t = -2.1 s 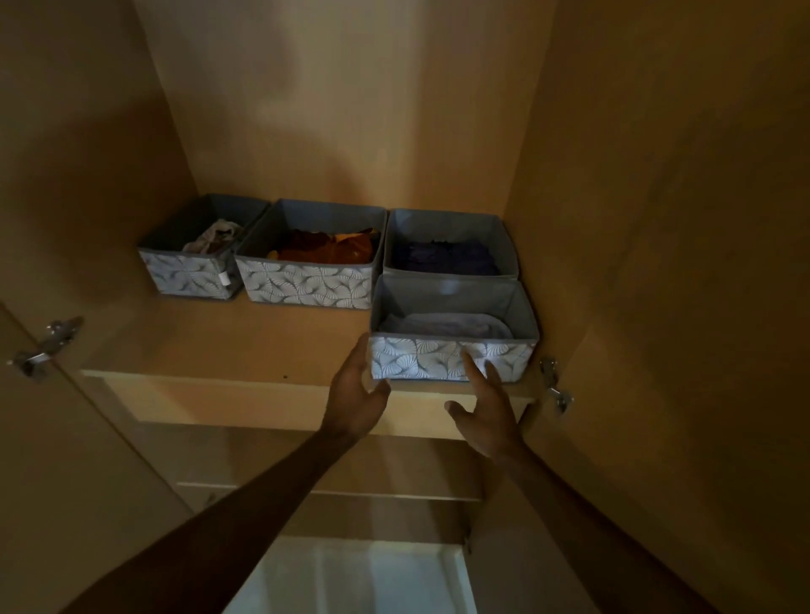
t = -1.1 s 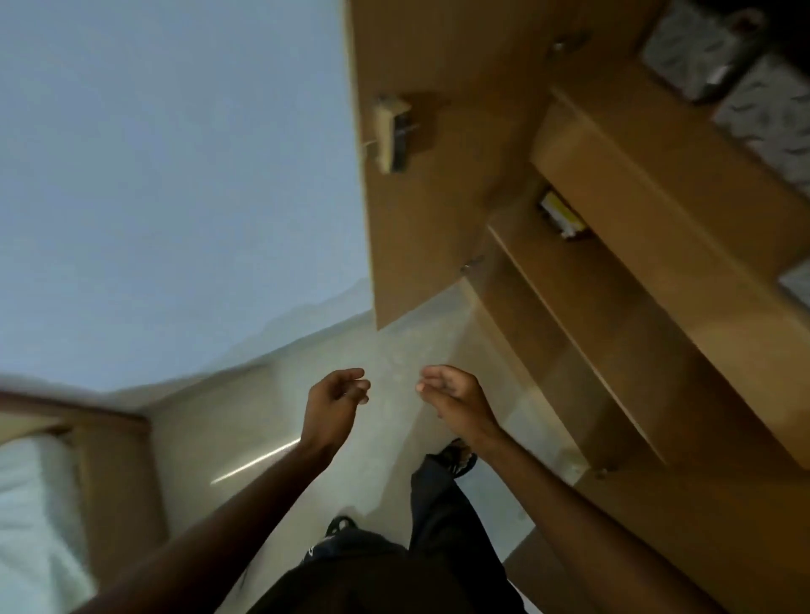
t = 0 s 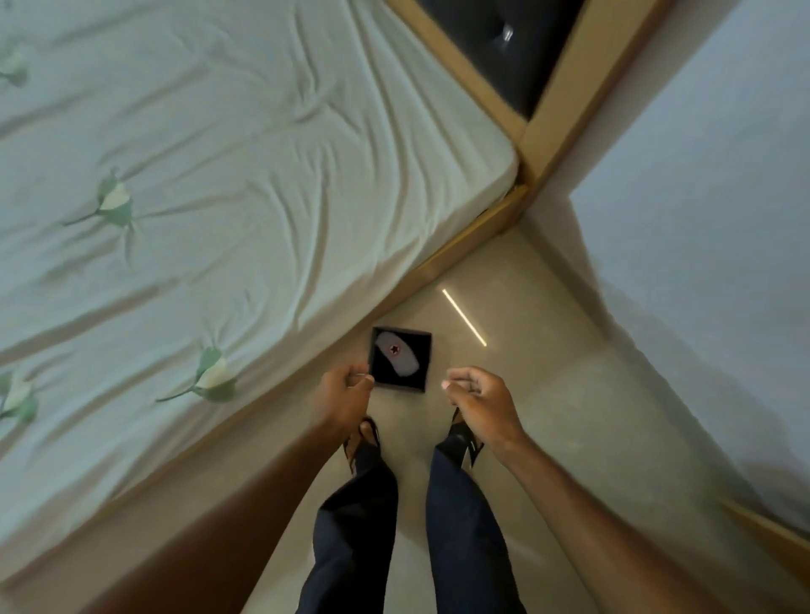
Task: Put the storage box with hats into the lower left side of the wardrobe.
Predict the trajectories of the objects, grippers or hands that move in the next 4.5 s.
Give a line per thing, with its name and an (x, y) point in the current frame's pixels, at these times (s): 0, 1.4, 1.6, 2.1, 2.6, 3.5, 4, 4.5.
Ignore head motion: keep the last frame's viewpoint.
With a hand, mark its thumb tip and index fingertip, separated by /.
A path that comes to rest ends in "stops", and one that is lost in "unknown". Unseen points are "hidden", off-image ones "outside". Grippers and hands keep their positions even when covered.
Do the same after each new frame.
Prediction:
small storage box with star-logo hat: (400, 358) (414, 383) (423, 406) (501, 505) outside hidden hidden hidden
left hand: (371, 376)/(370, 370) (388, 391)/(384, 385) (389, 413)/(385, 411) (429, 490)/(434, 480) outside unknown
right hand: (443, 385)/(444, 379) (438, 405)/(450, 394) (453, 427)/(462, 420) (563, 583)/(564, 550) outside unknown

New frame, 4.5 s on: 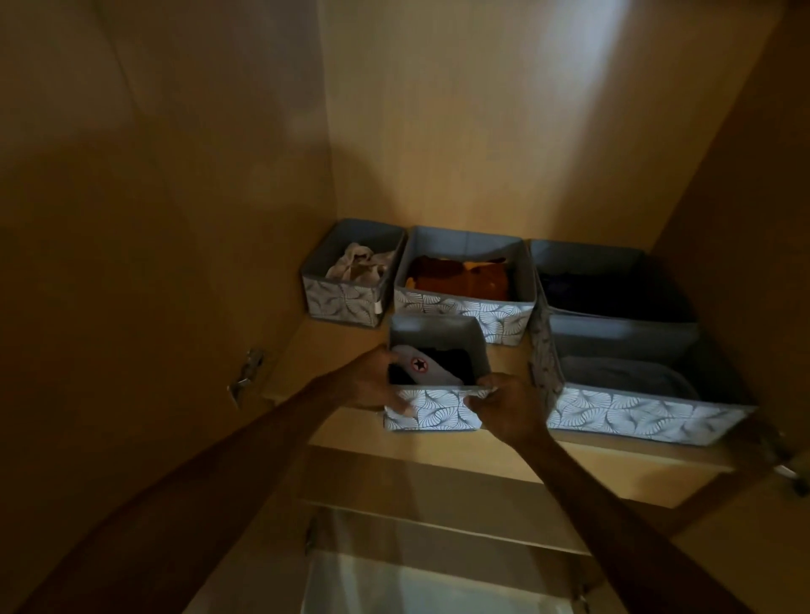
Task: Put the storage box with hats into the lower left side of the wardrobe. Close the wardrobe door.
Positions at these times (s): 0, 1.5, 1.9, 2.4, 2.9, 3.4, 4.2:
small storage box with star-logo hat: (435, 377) (324, 337) stops
right wooden wardrobe door: (747, 557) (747, 557) (747, 557) (747, 557) (747, 557) (747, 557) outside
left hand: (414, 414)/(411, 371) (297, 383)/(283, 335) (303, 376)/(279, 333) (394, 472)/(390, 457) outside outside unknown
right hand: (464, 398)/(472, 400) (356, 397)/(341, 337) (352, 403)/(346, 343) (456, 477)/(457, 443) outside outside unknown

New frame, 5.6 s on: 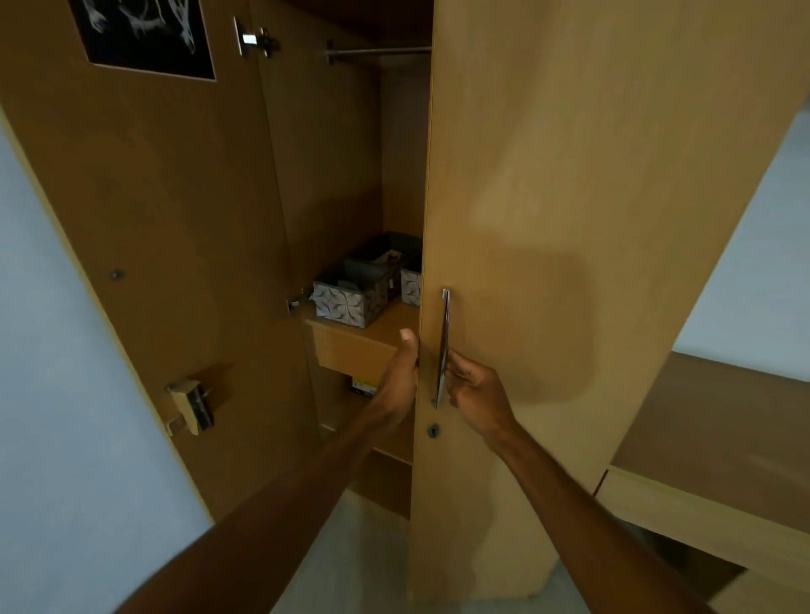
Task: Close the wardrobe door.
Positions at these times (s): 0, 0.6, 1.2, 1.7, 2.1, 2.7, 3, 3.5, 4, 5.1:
right wooden wardrobe door: (570, 266) (561, 247) (556, 241) (531, 232) stops
left wooden wardrobe door: (171, 260) (171, 260) (171, 260) (171, 260) (171, 260) (214, 256) (282, 250) (336, 231) (348, 208) (350, 236)
left hand: (408, 334)/(444, 340) (415, 278)/(440, 280) (423, 274)/(443, 275) (324, 347)/(326, 348) (134, 360)/(138, 355) (162, 342)/(183, 343) (253, 338)/(257, 333) (364, 317)/(364, 317) (410, 290)/(409, 293) (365, 327)/(365, 319)
right hand: (446, 374)/(435, 345) (446, 327)/(440, 298) (448, 323)/(444, 290) (363, 362)/(360, 350) (215, 350)/(209, 345) (187, 338)/(210, 319) (254, 328)/(269, 302) (382, 300)/(389, 263) (427, 276)/(432, 239) (411, 335)/(422, 298)

